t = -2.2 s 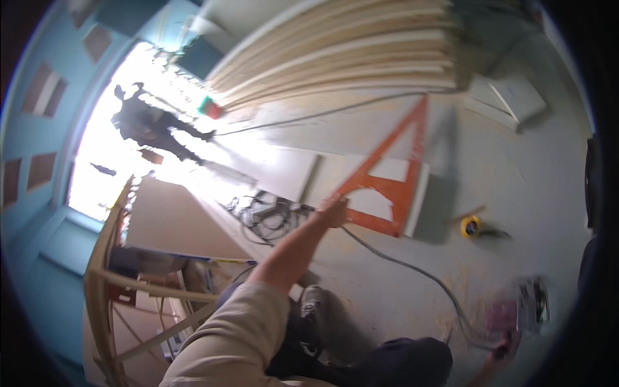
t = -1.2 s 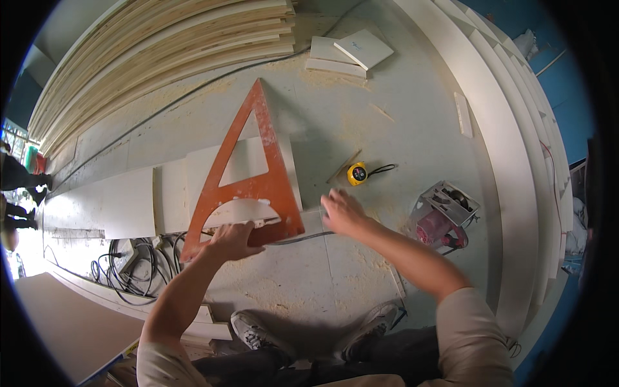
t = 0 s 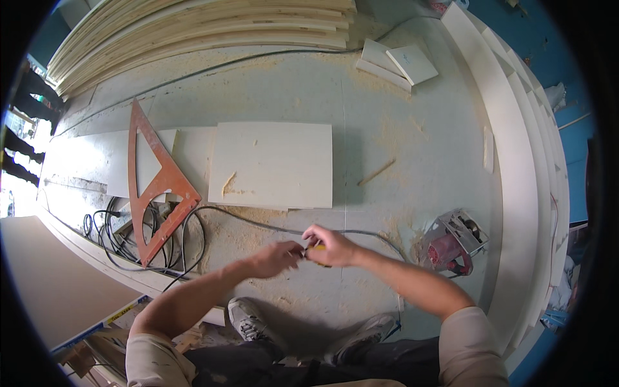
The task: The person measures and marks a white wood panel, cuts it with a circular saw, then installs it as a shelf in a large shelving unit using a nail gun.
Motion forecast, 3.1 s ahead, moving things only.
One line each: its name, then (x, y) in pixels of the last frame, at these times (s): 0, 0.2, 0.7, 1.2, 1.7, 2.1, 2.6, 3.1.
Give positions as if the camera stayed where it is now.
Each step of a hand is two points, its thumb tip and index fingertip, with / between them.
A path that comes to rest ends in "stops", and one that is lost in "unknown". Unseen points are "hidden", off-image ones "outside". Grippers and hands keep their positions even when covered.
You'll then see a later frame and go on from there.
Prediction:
yellow tape measure: (317, 252) (306, 262) (371, 214) (384, 201) stops
left hand: (297, 259)/(301, 253) (297, 269)/(295, 261) (199, 200)/(199, 204) (209, 193)/(207, 196) (215, 199)/(206, 196) (211, 198)/(204, 195) (212, 197)/(203, 195) (217, 206)/(207, 200)
right hand: (306, 254)/(306, 239) (297, 269)/(297, 245) (364, 215)/(362, 211) (377, 199)/(378, 199) stops

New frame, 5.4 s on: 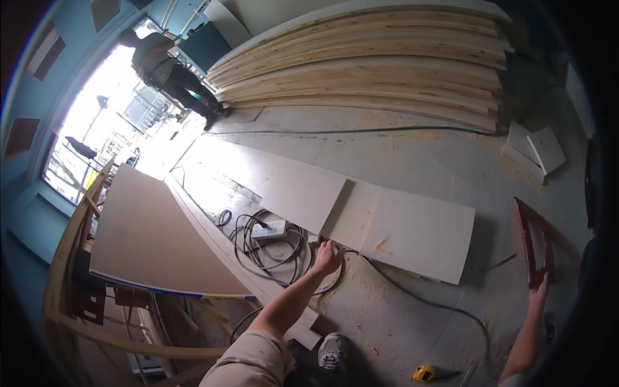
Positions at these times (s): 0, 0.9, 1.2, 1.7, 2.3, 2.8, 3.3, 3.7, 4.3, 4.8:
yellow tape measure: (424, 373) (424, 373) (424, 373) (424, 373) (424, 373) (425, 373) (424, 371) (458, 325) (481, 293) (469, 289)
white wood panel: (421, 234) (407, 226) (469, 225) hidden hidden hidden hidden hidden hidden hidden
white wood panel: (305, 193) (305, 193) (314, 192) (328, 190) (449, 214) (444, 232) stops
left hand: (344, 251)/(337, 245) (315, 213)/(321, 218) (334, 198)/(339, 203) (322, 201)/(323, 204) (428, 243)/(427, 253) (421, 271)/(427, 276) (431, 356)/(431, 350) (459, 328)/(455, 322) (369, 235)/(364, 230) (365, 237)/(365, 238)
right hand: (550, 272)/(544, 268) (448, 253)/(446, 255) (487, 228)/(488, 237) unknown

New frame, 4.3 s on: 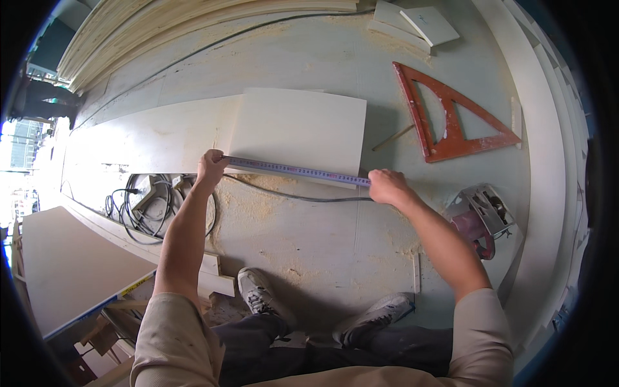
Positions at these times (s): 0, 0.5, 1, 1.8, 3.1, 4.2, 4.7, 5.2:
yellow tape measure: (379, 184) (364, 181) (367, 183) (367, 185) (367, 172) (363, 172) (381, 184) (388, 184)
left hand: (228, 158)/(223, 155) (225, 162)/(227, 162) (225, 162)/(227, 163) (223, 164)/(226, 164) (346, 173)/(351, 174) (347, 173)/(349, 173) (353, 172)/(353, 169) (361, 170)/(356, 168)
right hand: (379, 184)/(376, 184) (363, 181)/(361, 181) (365, 180)/(365, 182) (365, 180)/(367, 183) (362, 167)/(365, 171) (357, 168)/(361, 166) (369, 172)/(375, 172) (375, 171)/(382, 173)

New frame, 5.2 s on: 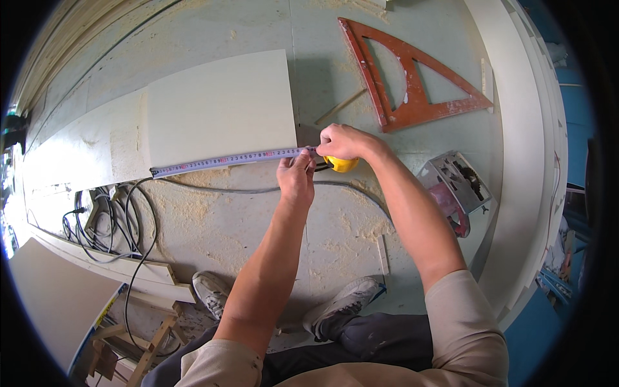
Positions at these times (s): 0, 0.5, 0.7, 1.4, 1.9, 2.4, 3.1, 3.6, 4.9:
yellow tape measure: (340, 161) (341, 159) (330, 159) (328, 156) (323, 162) (324, 165) (325, 166) (325, 166) (327, 171)
wooden pencil: (341, 105) (341, 105) (341, 105) (351, 88) (328, 155) (328, 157) (326, 156) (326, 155) (329, 166)
right hand: (321, 150)/(331, 150) (320, 150)/(332, 147) (314, 141)/(329, 138) (353, 98)/(356, 95) (311, 146)/(311, 145) (307, 152)/(314, 154) (305, 151)/(314, 153) (305, 150)/(315, 154) (313, 153)/(317, 146)

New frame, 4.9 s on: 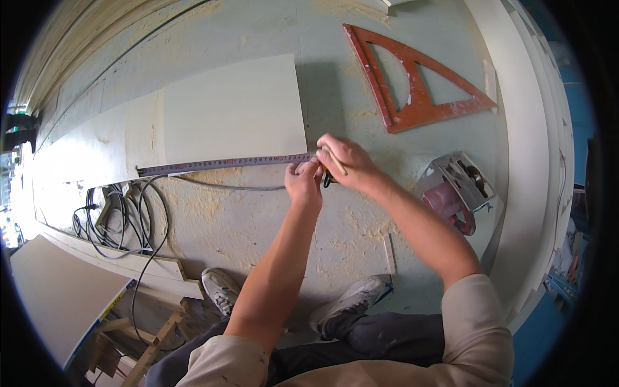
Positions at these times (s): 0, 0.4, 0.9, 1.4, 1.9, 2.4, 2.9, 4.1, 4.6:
orange triangular set square: (415, 82) (415, 82) (415, 82) (415, 82) (418, 77) (422, 73) (311, 68) (231, 99) (237, 106)
yellow tape measure: (334, 164) (329, 206) (392, 167) (394, 164) (397, 159) stops
wooden pencil: (335, 160) (339, 187) (353, 171) (366, 156) (377, 143) stops
left hand: (312, 157)/(305, 158) (314, 182)/(313, 179) (259, 258)/(258, 248) (254, 254)/(257, 241) (235, 264)/(238, 252) (236, 276)/(239, 266) (254, 246)/(264, 236) (233, 185)/(241, 154) (200, 80)/(191, 67)
right hand: (321, 151)/(324, 145) (321, 179)/(320, 182) (391, 138)/(390, 140) (378, 152)/(379, 146) (371, 108)/(373, 96) (372, 91)/(386, 96) (301, 168)/(313, 147) (291, 153)/(299, 135) (387, 228)/(389, 225)

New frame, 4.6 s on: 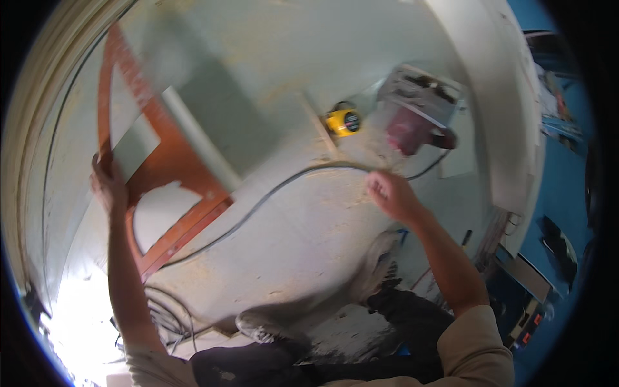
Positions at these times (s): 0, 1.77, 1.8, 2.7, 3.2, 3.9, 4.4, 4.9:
orange triangular set square: (155, 166) (129, 213) (130, 213) (131, 214) (133, 206) (136, 201) (152, 183) (157, 170)
red circular saw: (418, 111) (297, 202) (298, 202) (287, 203) (286, 203) (284, 205) (284, 201) (288, 186)
left hand: (112, 162)/(97, 155) (206, 230)/(179, 214) (203, 227)/(176, 213) (210, 224)/(186, 214) (209, 224)/(185, 213) (208, 227)/(181, 211) (171, 182)/(143, 151) (160, 169)/(135, 142)
right hand: (368, 190)/(368, 185) (328, 221)/(326, 208) (328, 221)/(326, 208) (327, 208)/(321, 194) (326, 210)/(320, 195) (326, 213)/(321, 198) (325, 222)/(319, 208) (320, 238)/(320, 219)

